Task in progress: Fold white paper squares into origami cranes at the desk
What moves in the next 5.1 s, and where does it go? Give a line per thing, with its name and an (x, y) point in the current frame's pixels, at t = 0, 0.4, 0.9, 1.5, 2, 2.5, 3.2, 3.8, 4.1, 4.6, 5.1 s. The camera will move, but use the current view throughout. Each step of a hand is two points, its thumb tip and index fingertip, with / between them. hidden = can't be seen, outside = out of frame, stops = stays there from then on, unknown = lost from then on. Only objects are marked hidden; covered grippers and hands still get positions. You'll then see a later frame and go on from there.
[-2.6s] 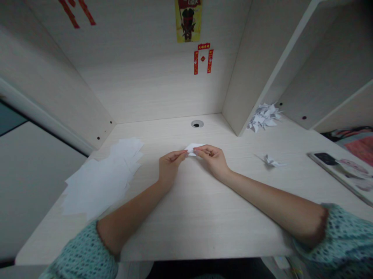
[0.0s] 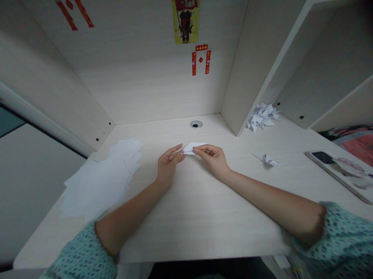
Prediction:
left hand: (184, 153)/(181, 145) (187, 155)/(186, 148) (187, 156)/(186, 150) (187, 156)/(186, 150) (188, 156)/(186, 150) (187, 156)/(186, 150) (187, 153)/(182, 149) (190, 156)/(191, 156) stops
right hand: (195, 151)/(194, 149) (194, 153)/(193, 151) (193, 153)/(193, 150) (193, 152)/(193, 151) (193, 153)/(193, 151) (193, 153)/(193, 151) (194, 152)/(202, 155) (194, 152)/(204, 156) (194, 153)/(205, 157) (195, 151)/(206, 156) (196, 149)/(208, 153)

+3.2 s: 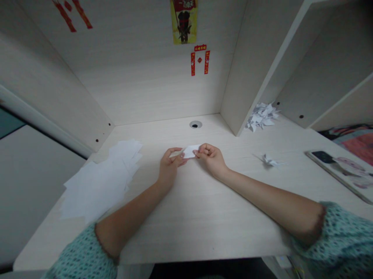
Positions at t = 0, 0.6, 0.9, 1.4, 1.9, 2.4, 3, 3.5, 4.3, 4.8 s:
left hand: (186, 154)/(182, 150) (190, 156)/(190, 156) (190, 155)/(190, 156) (189, 155)/(190, 156) (188, 156)/(192, 156) (189, 157)/(193, 158) (188, 156)/(192, 158) (192, 161)/(196, 162) (188, 155)/(186, 153) (186, 153)/(186, 153)
right hand: (194, 152)/(201, 155) (194, 153)/(204, 157) (194, 153)/(204, 157) (194, 152)/(206, 156) (196, 150)/(208, 154) (197, 149)/(206, 153) (195, 152)/(206, 151) (200, 148)/(204, 148) (190, 160)/(188, 156) (191, 160)/(189, 153)

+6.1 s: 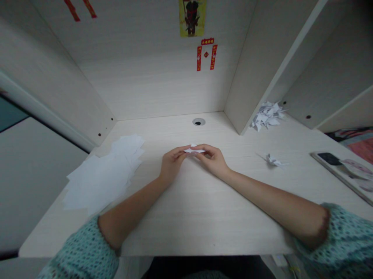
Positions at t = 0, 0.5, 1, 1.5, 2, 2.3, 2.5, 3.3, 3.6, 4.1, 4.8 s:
right hand: (194, 153)/(192, 150) (194, 154)/(193, 152) (195, 151)/(195, 151) (195, 152)/(195, 152) (195, 151)/(194, 150) (195, 150)/(194, 150) (196, 150)/(195, 148) (196, 151)/(195, 148) (196, 150)/(195, 148) (196, 150)/(196, 147) (200, 145)/(197, 142)

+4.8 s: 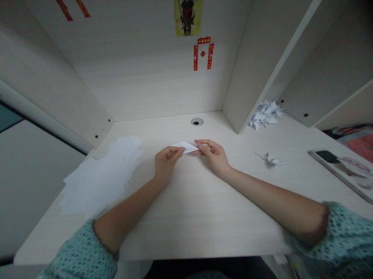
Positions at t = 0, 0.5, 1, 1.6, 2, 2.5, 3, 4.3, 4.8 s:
left hand: (185, 151)/(183, 150) (185, 151)/(184, 151) (185, 151)/(184, 151) (188, 153)/(186, 152) (186, 153)/(183, 150) (186, 152)/(183, 150) (187, 152)/(183, 152) (188, 154)/(173, 156) (187, 153)/(173, 150)
right hand: (198, 146)/(195, 142) (196, 148)/(195, 145) (195, 151)/(194, 147) (193, 154)/(192, 150) (193, 152)/(192, 150) (193, 152)/(192, 150) (193, 151)/(193, 149) (191, 155)/(206, 157) (192, 155)/(206, 156)

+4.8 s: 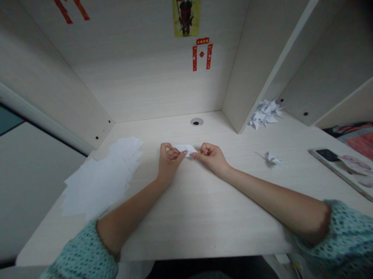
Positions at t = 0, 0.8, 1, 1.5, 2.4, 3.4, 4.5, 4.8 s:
left hand: (187, 153)/(173, 150) (184, 151)/(168, 150) (184, 151)/(168, 150) (182, 150)/(167, 150) (188, 155)/(187, 147) (188, 153)/(189, 153) stops
right hand: (192, 155)/(206, 155) (192, 155)/(209, 154) (192, 154)/(205, 156) (194, 151)/(190, 148) (195, 152)/(192, 148) (192, 154)/(191, 153) (193, 152)/(192, 151) (193, 153)/(192, 149)

